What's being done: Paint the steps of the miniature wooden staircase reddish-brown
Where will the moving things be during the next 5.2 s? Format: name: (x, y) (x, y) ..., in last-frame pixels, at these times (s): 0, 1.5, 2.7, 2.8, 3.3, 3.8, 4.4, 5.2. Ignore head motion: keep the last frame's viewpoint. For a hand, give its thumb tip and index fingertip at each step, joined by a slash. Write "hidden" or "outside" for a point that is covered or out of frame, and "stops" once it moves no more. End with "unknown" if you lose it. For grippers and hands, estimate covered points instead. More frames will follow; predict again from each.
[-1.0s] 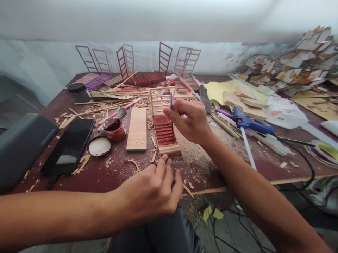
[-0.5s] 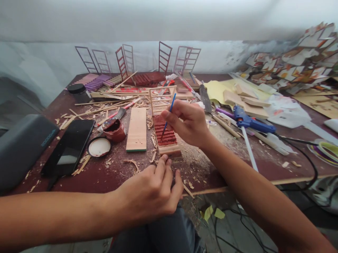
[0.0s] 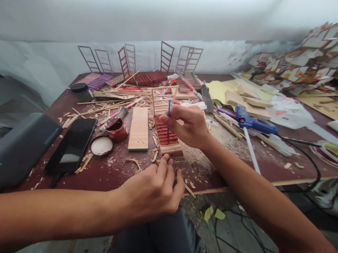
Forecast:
thin blue paintbrush: (168, 121) (178, 113) (172, 117) (172, 116) (175, 117) (175, 113) (177, 114) (171, 116)
right hand: (161, 118)/(175, 127) (171, 106)/(186, 117) (165, 114)/(177, 121) (165, 114)/(177, 121) (168, 109)/(182, 121) (168, 109)/(184, 119) (170, 109)/(186, 120) (164, 114)/(181, 123)

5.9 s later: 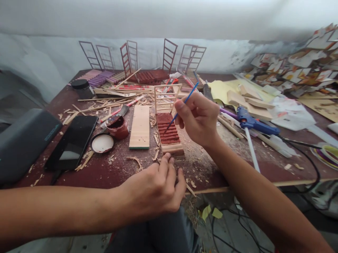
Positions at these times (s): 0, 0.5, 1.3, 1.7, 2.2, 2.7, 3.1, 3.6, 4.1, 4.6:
thin blue paintbrush: (181, 108) (174, 113) (176, 110) (180, 106) (172, 111) (177, 106) (174, 109) (172, 109) (175, 107) (179, 106)
left hand: (177, 186)/(181, 169) (177, 186)/(181, 170) (177, 187)/(181, 170) (177, 187)/(181, 170) (178, 186)/(181, 170) (177, 187)/(182, 170) (177, 187)/(182, 170) (178, 187)/(182, 170) (182, 191)/(182, 170) (183, 191)/(183, 171)
right hand: (175, 104)/(185, 118) (169, 110)/(182, 122) (171, 106)/(182, 118) (174, 102)/(182, 116) (166, 109)/(175, 121) (171, 104)/(177, 116) (170, 106)/(175, 116) (168, 107)/(173, 117) (172, 103)/(178, 114) (175, 101)/(183, 114)

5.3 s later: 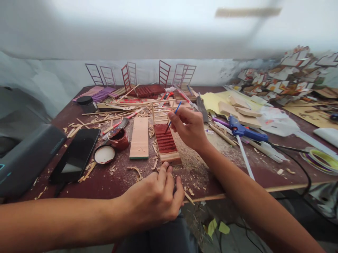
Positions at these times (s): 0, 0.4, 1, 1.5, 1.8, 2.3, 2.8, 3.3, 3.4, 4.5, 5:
thin blue paintbrush: (173, 118) (184, 116) (175, 125) (172, 127) (171, 126) (170, 128) (169, 128) (169, 128) (168, 128) (175, 125) (170, 129)
right hand: (168, 116)/(174, 125) (180, 106)/(186, 120) (167, 120)/(183, 130) (165, 123)/(175, 131) (168, 121)/(173, 129) (165, 125)/(170, 131) (165, 125)/(171, 131) (164, 125)/(171, 132) (164, 126)/(172, 133) (168, 119)/(186, 129) (162, 126)/(175, 135)

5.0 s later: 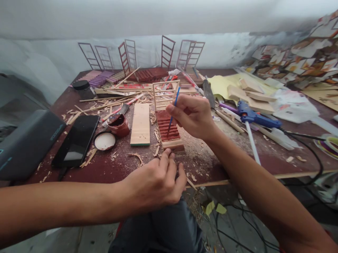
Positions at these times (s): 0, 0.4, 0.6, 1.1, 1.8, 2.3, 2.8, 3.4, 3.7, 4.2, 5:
thin blue paintbrush: (173, 112) (176, 110) (171, 111) (171, 113) (175, 110) (176, 109) (176, 110) (177, 110) (172, 113) (180, 109) (176, 110)
right hand: (165, 109)/(179, 120) (170, 104)/(181, 117) (166, 109)/(174, 118) (164, 111)/(179, 119) (167, 108)/(179, 119) (169, 107)/(183, 118) (168, 108)/(182, 119) (170, 106)/(183, 117) (166, 109)/(182, 120) (173, 103)/(187, 115) (168, 108)/(185, 117)

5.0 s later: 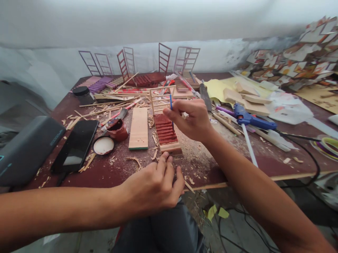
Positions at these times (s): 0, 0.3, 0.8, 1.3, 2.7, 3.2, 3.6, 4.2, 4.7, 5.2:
thin blue paintbrush: (172, 115) (170, 118) (171, 116) (173, 113) (175, 110) (172, 112) (176, 109) (175, 111) (178, 109) (173, 110)
right hand: (164, 112)/(180, 120) (162, 115)/(178, 123) (163, 113)/(179, 122) (166, 110)/(181, 120) (170, 106)/(185, 116) (165, 109)/(181, 118) (170, 103)/(185, 115) (169, 106)/(184, 115) (171, 102)/(187, 114) (167, 104)/(180, 117)

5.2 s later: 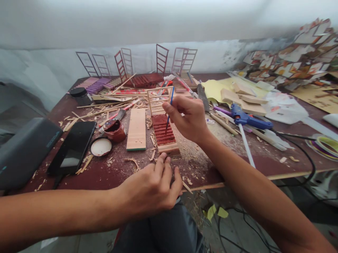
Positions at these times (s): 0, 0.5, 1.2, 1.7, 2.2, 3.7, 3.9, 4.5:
thin blue paintbrush: (170, 111) (175, 110) (165, 118) (165, 119) (162, 124) (163, 123) (164, 123) (163, 119)
right hand: (163, 105)/(177, 117) (171, 98)/(181, 114) (158, 115)/(174, 124) (156, 120)/(170, 127) (154, 126)/(171, 132) (158, 127)/(177, 132) (157, 126)/(173, 134) (155, 122)/(168, 130)

